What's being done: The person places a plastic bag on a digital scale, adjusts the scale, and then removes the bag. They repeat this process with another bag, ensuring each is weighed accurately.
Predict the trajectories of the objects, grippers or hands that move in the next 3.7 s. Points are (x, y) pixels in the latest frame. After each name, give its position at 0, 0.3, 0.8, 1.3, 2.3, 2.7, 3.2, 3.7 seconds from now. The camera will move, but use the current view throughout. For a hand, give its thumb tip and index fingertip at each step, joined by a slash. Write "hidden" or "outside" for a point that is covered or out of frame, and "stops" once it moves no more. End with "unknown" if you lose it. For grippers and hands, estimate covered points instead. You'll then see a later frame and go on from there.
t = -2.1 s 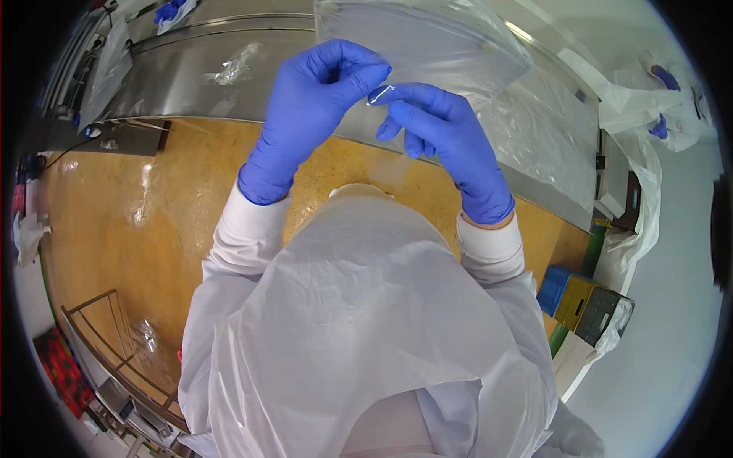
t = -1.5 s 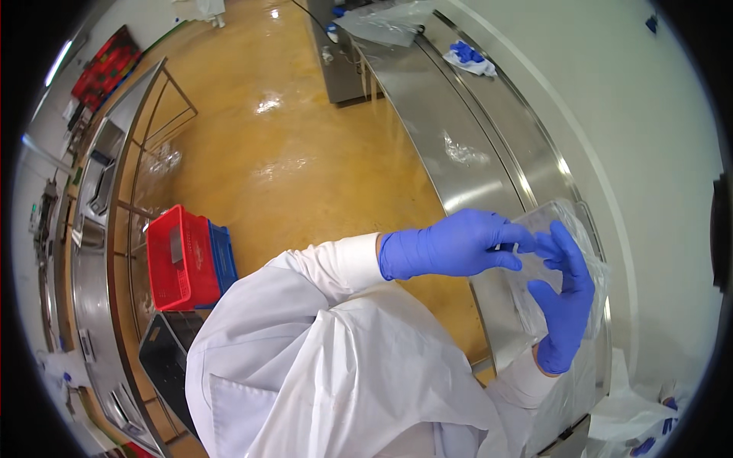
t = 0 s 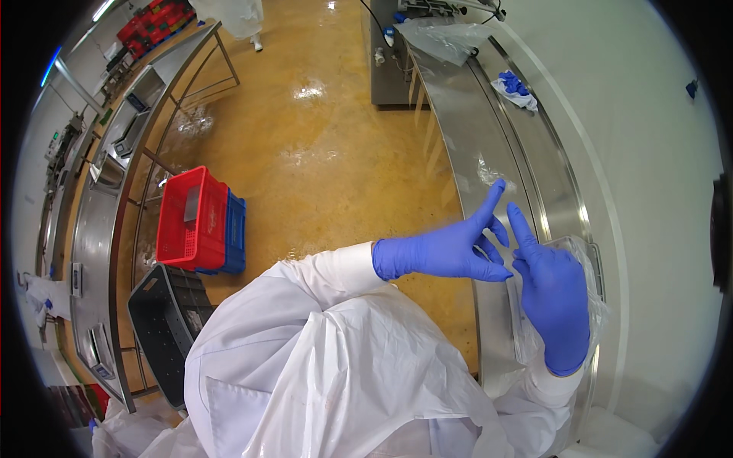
clear tape strip: (507, 229) (537, 247) (546, 232) (546, 233) (544, 222) (535, 209) (505, 203) (586, 271)
left hand: (503, 273)/(501, 189) (484, 292)/(506, 266) (459, 243)/(470, 231) (454, 235)/(471, 220) (446, 207)/(458, 178) (436, 173)/(438, 148) (406, 157)/(410, 135) (557, 183)/(555, 181)
right hand: (525, 266)/(515, 214) (580, 253)/(591, 196) (623, 238)/(642, 198) (625, 234)/(642, 207) (637, 242)/(658, 220) (628, 242)/(651, 227) (599, 241)/(626, 222) (616, 346)/(638, 352)

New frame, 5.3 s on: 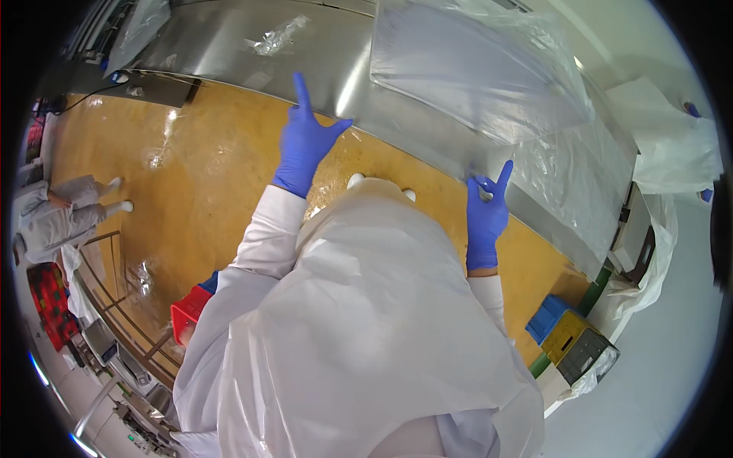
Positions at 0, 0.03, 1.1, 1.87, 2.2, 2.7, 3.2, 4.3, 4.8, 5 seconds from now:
clear plastic bag: (493, 48) (493, 48) (502, 67) (514, 58) (514, 67) (508, 57) (498, 54) (498, 61) (506, 56) (476, 28)
left hand: (347, 124)/(296, 77) (345, 123)/(292, 76) (499, 31)/(499, 29) (508, 27)/(514, 16) (510, 48)/(510, 37) (517, 41)/(522, 29) (503, 36)/(495, 26) (514, 28)/(509, 5) (508, 19)/outside outside
right hand: (472, 183)/(511, 163) (472, 183)/(511, 164) (530, 49)/(531, 37) (532, 32)/(529, 12) (530, 46)/(532, 35) (541, 52)/(543, 53) (539, 54)/(543, 55) (524, 21)/(517, 5) (510, 29)/outside (506, 21)/(517, 1)

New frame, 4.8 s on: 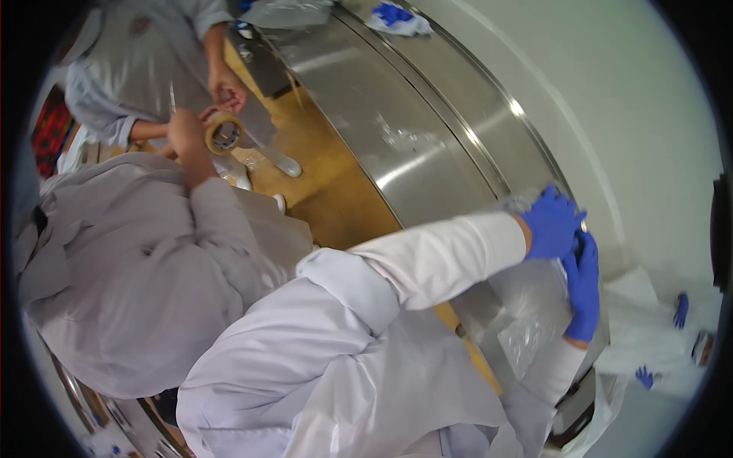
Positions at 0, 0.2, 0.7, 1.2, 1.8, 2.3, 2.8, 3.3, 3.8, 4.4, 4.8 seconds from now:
clear tape strip: hidden hidden (437, 282) (444, 294) (452, 295) (480, 327) (527, 363) (568, 283) (566, 266) (563, 253) (554, 258)
clear plastic bag: (552, 273) (546, 241) (538, 242) (540, 245) (541, 246) (540, 240) (538, 259) (563, 284) stops
left hand: (570, 246)/(578, 212) (568, 196)/(571, 175) (407, 227)/(398, 221) (417, 248)/(411, 234) (429, 255)/(423, 248) (459, 310)/(460, 300) (563, 338)/(562, 326) (639, 237)/(627, 221) (528, 186)/(525, 177) (534, 183)/(521, 173) (525, 181)/(514, 159)
right hand: (566, 253)/(581, 229) (568, 247)/(583, 230) (565, 241)/(583, 226) (567, 241)/(582, 227) (566, 240)/(581, 227) (562, 238)/(581, 227) (592, 231)/(596, 224) (565, 332)/(569, 316) (583, 326)/(593, 321) (584, 305)/(597, 303) (578, 305)/(598, 308)

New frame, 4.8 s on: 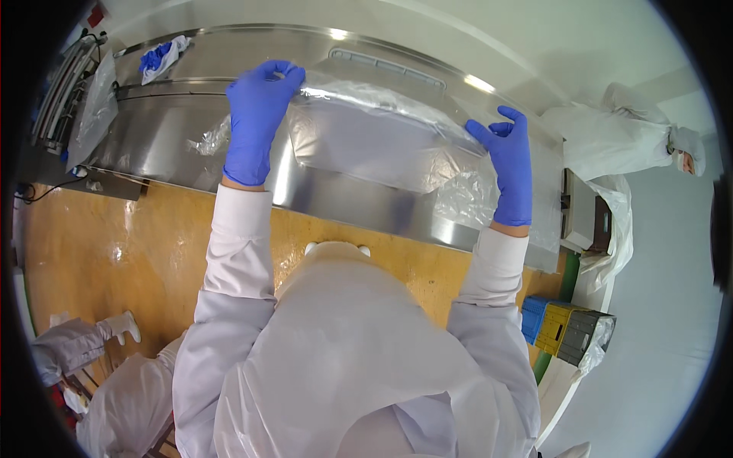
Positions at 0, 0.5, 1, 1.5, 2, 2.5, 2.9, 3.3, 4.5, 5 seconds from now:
clear tape strip: (389, 106) (404, 117) (401, 116) (398, 111) (386, 105) (386, 105) (386, 105) (374, 157) hidden hidden
digital scale: (378, 137) (378, 137) (378, 137) (378, 137) (378, 137) (378, 137) (381, 140) (374, 170) (370, 160) (375, 151)
clear plastic bag: (384, 112) (384, 112) (384, 112) (384, 112) (384, 112) (384, 112) (371, 121) (360, 159) (382, 65) (387, 137)
left hand: (297, 75)/(278, 71) (354, 82)/(317, 32) (382, 121)/(379, 57) (339, 108)/(286, 52) (263, 79)/(262, 62) (327, 91)/(336, 72) (300, 88)/(305, 67) (282, 135)/(291, 108) (279, 113)/(299, 114) (314, 110)/(302, 89)
right hand: (467, 125)/(499, 112) (497, 121)/(510, 105) (437, 135)/(457, 91) (452, 148)/(503, 123) (510, 149)/(528, 135) (461, 130)/(462, 113) (493, 135)/(481, 118) (504, 179)/(476, 162) (472, 167)/(481, 145) (439, 176)/(459, 152)

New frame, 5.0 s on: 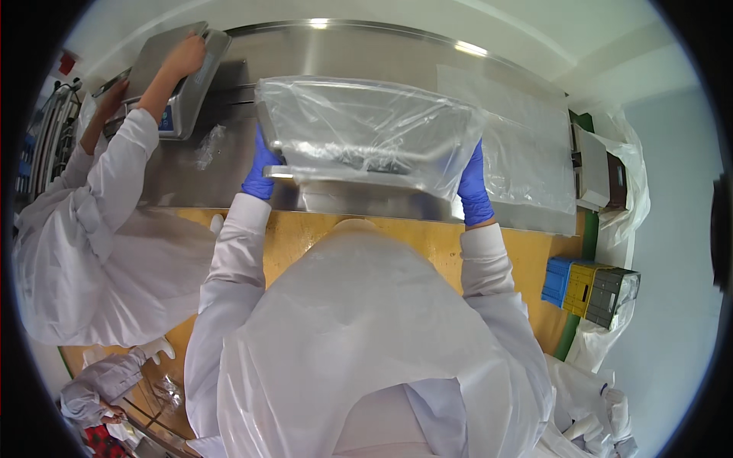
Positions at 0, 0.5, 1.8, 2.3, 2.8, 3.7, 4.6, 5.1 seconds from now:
clear plastic bag: (372, 120) (373, 128) (341, 95) (325, 102) (344, 104) (362, 99) (352, 115) (361, 126)
left hand: (292, 107)/(278, 87) (321, 184)/(273, 155) (282, 148)/(234, 91) (280, 57)/(283, 59) (341, 92)/(343, 76) (342, 100)/(323, 85) (343, 93)/(327, 65) (351, 114)/(345, 105)
right hand: (438, 150)/(456, 122) (429, 179)/(460, 149) (454, 83)/(450, 72) (368, 98)/(387, 58) (344, 97)/(346, 78) (370, 62)/(374, 58) (347, 86)/(340, 76) (373, 102)/(374, 83)

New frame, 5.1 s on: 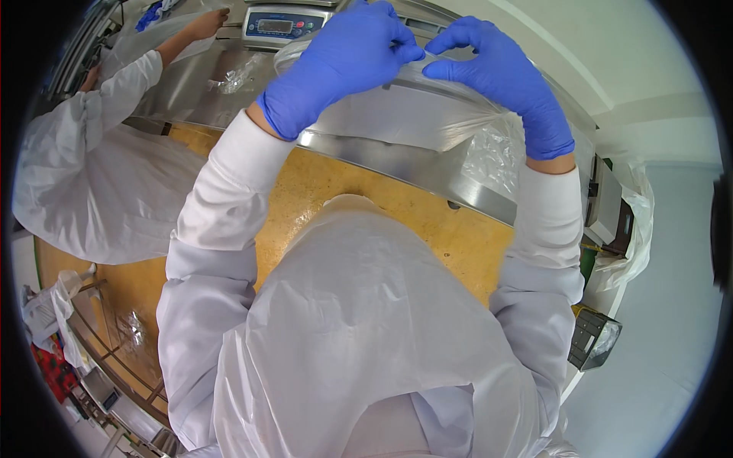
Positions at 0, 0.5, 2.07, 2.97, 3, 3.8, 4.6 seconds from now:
clear plastic bag: (412, 74) (414, 70) (377, 64) (368, 66) (370, 67) stops
left hand: (410, 56)/(405, 48) (409, 43)/(423, 0) (282, 25)/(264, 13) (175, 133)/(174, 128) (179, 126)/(178, 120) (231, 106)/(227, 107) (229, 111)/(223, 110)
right hand: (434, 50)/(437, 39) (434, 54)/(434, 54) (395, 48)/(402, 15) (395, 47)/(400, 18) (395, 47)/(401, 18) (398, 48)/(404, 20) (389, 50)/(401, 21)

